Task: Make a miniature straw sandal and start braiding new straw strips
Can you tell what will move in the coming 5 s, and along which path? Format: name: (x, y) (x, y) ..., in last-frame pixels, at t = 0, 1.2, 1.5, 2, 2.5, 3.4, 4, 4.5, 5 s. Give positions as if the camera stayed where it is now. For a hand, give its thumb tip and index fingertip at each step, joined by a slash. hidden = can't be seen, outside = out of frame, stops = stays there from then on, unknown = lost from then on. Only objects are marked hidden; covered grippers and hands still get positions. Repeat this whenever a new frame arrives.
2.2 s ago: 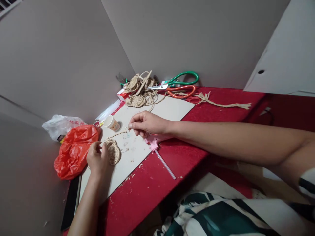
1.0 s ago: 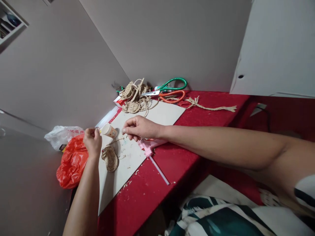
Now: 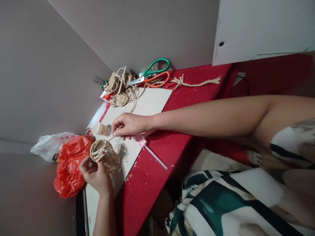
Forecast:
miniature straw sandal with beads: (105, 156) (123, 152) (124, 151) (122, 148) (117, 143) (70, 165) (62, 175) (44, 192) (41, 201)
short braided straw strip: (110, 139) hidden hidden hidden hidden (99, 130) (102, 159) stops
left hand: (101, 156)/(90, 159) (112, 153)/(99, 145) (111, 153)/(99, 145) (111, 153)/(102, 145) (122, 154)/(120, 153) (83, 167)/(80, 165) (82, 175)/(79, 170) (80, 176)/(78, 171) (79, 175)/(78, 171)
right hand: (114, 136)/(115, 137) (120, 148)/(114, 147) (120, 149)/(115, 147) (120, 144)/(113, 143) (118, 137)/(110, 136) (112, 128)/(116, 129) (107, 150)/(102, 150) unknown

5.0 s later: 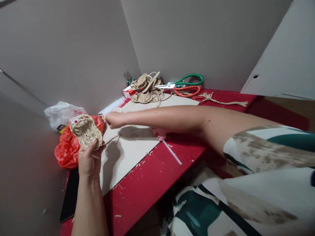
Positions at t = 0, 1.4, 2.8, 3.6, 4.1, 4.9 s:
miniature straw sandal with beads: (87, 132) (78, 134) (113, 134) (121, 131) (121, 129) hidden
short braided straw strip: (111, 140) (106, 140) (139, 142) (154, 146) (140, 160) (125, 147)
left hand: (98, 139)/(95, 137) (91, 142)/(88, 140) (122, 138)/(120, 134) (133, 142)/(127, 136) (137, 147)/(129, 136) unknown

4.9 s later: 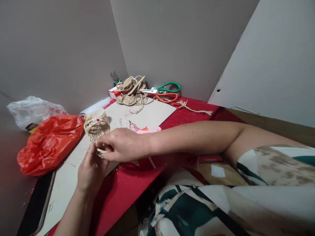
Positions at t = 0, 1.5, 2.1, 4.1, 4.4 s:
miniature straw sandal with beads: hidden (103, 133) (101, 136) (111, 143) (112, 144)
short braided straw strip: (102, 151) hidden (111, 153) (112, 149) (113, 155)
right hand: (104, 155)/(101, 152) (105, 154)/(109, 153) (116, 155)/(116, 155) (118, 148)/(118, 149) (121, 144)/(118, 146)

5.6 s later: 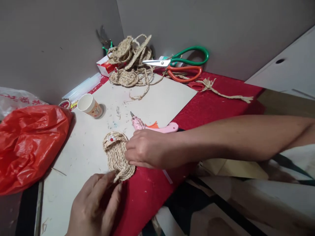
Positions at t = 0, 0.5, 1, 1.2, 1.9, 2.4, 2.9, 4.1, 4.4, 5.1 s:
right hand: (130, 162)/(137, 162) (138, 162)/(143, 167) (139, 164)/(143, 168) (140, 163)/(144, 167) (144, 159)/(148, 165) (141, 160)/(144, 162) (141, 158)/(144, 161) (133, 158)/(137, 159) (133, 158)/(138, 159) (136, 157)/(140, 158)

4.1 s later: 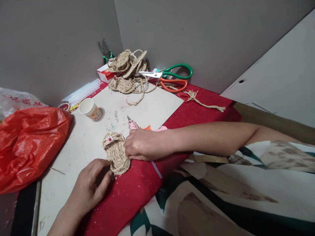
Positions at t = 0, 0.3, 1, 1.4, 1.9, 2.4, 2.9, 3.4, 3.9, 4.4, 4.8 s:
miniature straw sandal with beads: (116, 152) (116, 152) (116, 152) (116, 152) (116, 153) (116, 152) (116, 153) (116, 152) (115, 152) (116, 151) (110, 150)
short braided straw strip: (123, 170) (122, 171) (120, 171) (120, 170) (119, 163) (117, 162) (119, 164) (119, 166) (114, 166) (116, 181) (123, 184)
left hand: (109, 175)/(112, 167) (110, 174)/(114, 166) (107, 174)/(112, 168) (107, 174)/(111, 170) (108, 171)/(111, 169) (107, 171)/(110, 167) (108, 172)/(110, 167) (107, 174)/(108, 167) (102, 157)/(97, 166) (102, 150)/(110, 156) (119, 165)/(113, 155)

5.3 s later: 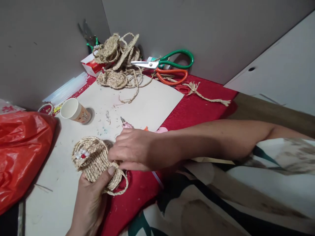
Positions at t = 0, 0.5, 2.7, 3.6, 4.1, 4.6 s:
miniature straw sandal with beads: (96, 163) (91, 162) (89, 160) (87, 160) (84, 161) (79, 162)
short braided straw strip: (125, 187) (116, 168) stops
pink hot glue gun: (130, 127) (138, 138) (129, 155) (134, 157) (141, 123) (136, 119)
left hand: (115, 168)/(105, 153) (106, 162)/(99, 151) (102, 162)/(92, 156) (101, 163)/(91, 156) (98, 164)/(88, 154) (95, 164)/(83, 156)
right hand: (120, 167)/(114, 163) (138, 144)/(143, 133) (128, 168)/(140, 156) (142, 160)/(147, 156) (145, 128)/(148, 121) (112, 154)/(124, 148)

